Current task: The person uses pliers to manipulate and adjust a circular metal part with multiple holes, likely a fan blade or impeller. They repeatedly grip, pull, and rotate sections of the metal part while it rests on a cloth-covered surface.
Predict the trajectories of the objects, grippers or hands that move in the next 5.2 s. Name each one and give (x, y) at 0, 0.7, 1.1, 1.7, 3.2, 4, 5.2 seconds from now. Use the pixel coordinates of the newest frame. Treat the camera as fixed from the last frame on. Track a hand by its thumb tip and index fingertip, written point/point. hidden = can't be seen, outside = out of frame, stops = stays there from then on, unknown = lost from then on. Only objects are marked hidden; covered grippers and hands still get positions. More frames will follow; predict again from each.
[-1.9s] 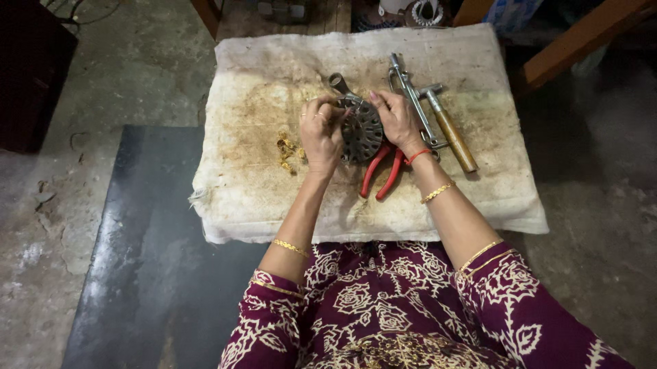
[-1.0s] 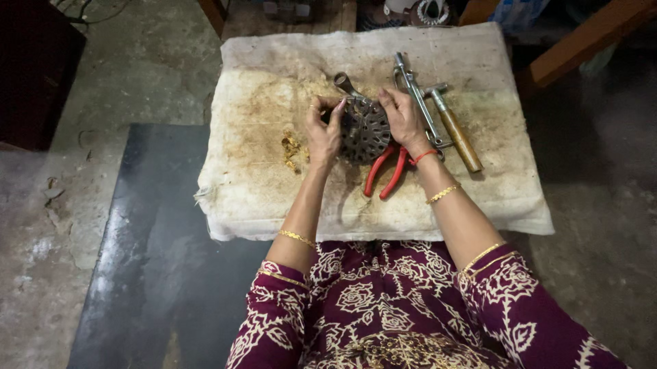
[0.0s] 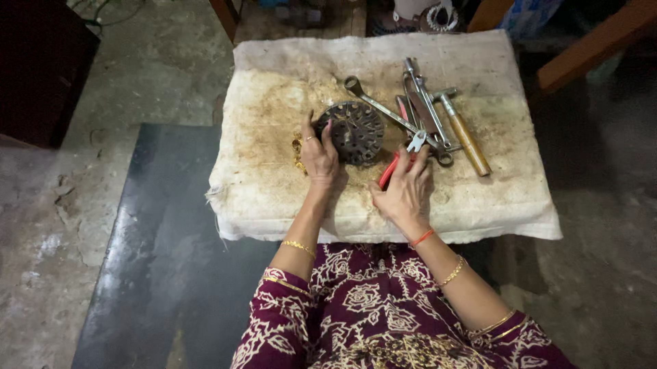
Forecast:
round perforated metal disc: (352, 133) (369, 134) (367, 134) (366, 135) (368, 134) stops
red-handled pliers: (406, 161) (409, 179) (413, 176) (388, 168) (396, 154) stops
left hand: (327, 125)/(310, 109) (362, 138)/(338, 107) (359, 137)/(337, 106) (358, 137)/(336, 108) (360, 137)/(339, 107) stops
right hand: (372, 185)/(406, 146) (403, 191)/(417, 169) (412, 193)/(406, 165) (396, 187)/(386, 176) (402, 163)/(384, 155) (393, 183)/(393, 174) (396, 172)/(379, 154)

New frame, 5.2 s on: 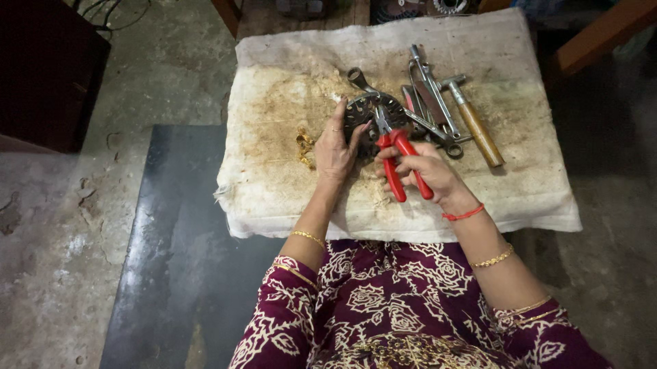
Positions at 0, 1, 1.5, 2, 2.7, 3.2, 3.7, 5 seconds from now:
red-handled pliers: (397, 151) (403, 153) (398, 161) (402, 156) (400, 149) (411, 142) stops
right hand: (401, 165)/(383, 147) (406, 172)/(395, 167) (398, 183)/(394, 179) (409, 169)/(398, 168) (414, 160)/(384, 147) (429, 145)/(395, 137) (425, 149)/(408, 147) (423, 151)/(408, 152)

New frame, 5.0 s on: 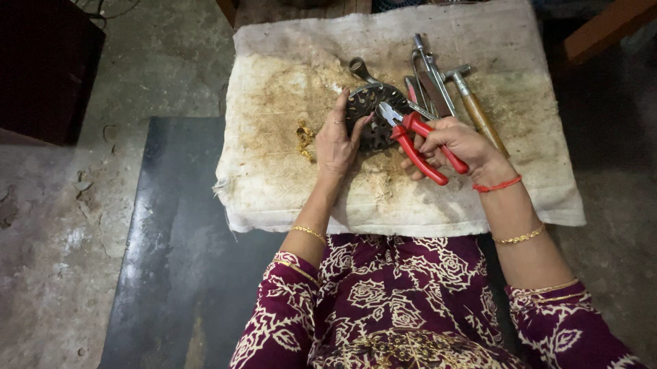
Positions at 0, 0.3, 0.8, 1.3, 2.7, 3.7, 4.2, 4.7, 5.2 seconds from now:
red-handled pliers: (416, 135) (413, 134) (411, 137) (412, 143) (440, 97) stops
left hand: (369, 120)/(344, 89) (368, 119)/(344, 89) (369, 119)/(343, 89) (369, 119)/(344, 89) (378, 105)/(363, 97) (376, 113)/(402, 78) (374, 113)/(395, 97) (383, 104)/(389, 96) (394, 90)/(384, 82)
right hand: (425, 143)/(410, 144) (425, 146)/(412, 150) (416, 154)/(406, 152) (416, 164)/(404, 158) (412, 131)/(419, 109) stops

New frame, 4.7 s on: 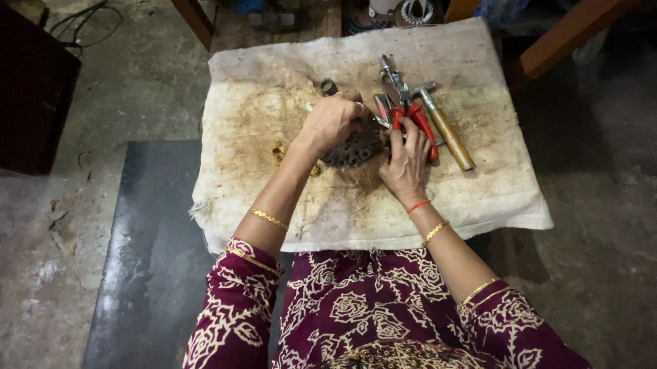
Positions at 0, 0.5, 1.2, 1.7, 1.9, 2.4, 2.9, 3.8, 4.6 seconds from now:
left hand: (357, 126)/(362, 119) (367, 114)/(357, 106) (361, 108)/(364, 100) (339, 111)/(353, 98) (334, 109)/(332, 113) (334, 111)/(333, 113) (350, 111)/(342, 111) (360, 92)/(360, 92) (343, 94)/(332, 87)

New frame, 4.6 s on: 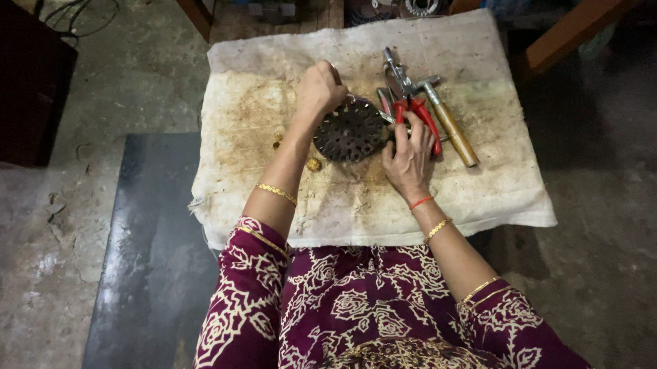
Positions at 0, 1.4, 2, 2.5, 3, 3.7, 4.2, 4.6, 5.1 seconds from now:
left hand: (342, 88)/(332, 81) (349, 68)/(350, 75) (333, 84)/(333, 91) (288, 127)/(287, 136) (301, 131)/(289, 122) (362, 113)/(360, 91) (365, 100)/(360, 98) (365, 93)/(359, 96) (343, 85)/(345, 95)

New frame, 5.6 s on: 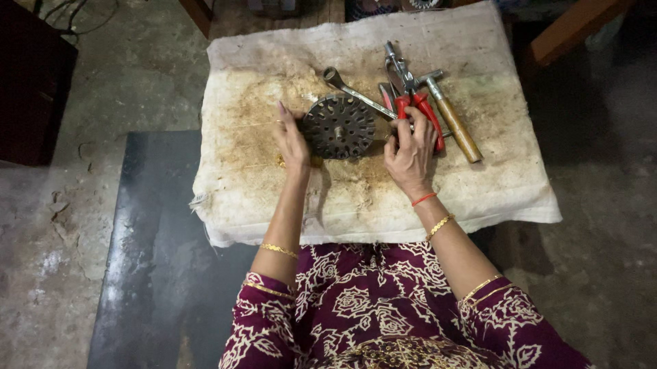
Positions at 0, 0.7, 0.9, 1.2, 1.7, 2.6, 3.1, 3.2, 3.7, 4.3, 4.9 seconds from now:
left hand: (279, 107)/(299, 116) (322, 118)/(309, 119) (322, 120)/(309, 121) (324, 120)/(308, 122) (325, 121)/(310, 124) (327, 120)/(313, 121) (327, 122)/(312, 123) (324, 122)/(314, 126) (325, 125)/(316, 126) (326, 121)/(316, 128) (320, 123)/(316, 128)
right hand: (392, 139)/(395, 124) (369, 112)/(378, 90) (357, 99)/(352, 100) (364, 103)/(361, 96) (346, 96)/(340, 94) (354, 93)/(360, 98) (366, 104)/(370, 106) (367, 104)/(370, 105) (351, 114)/(375, 94) (364, 107)/(372, 104) (363, 109)/(369, 102)

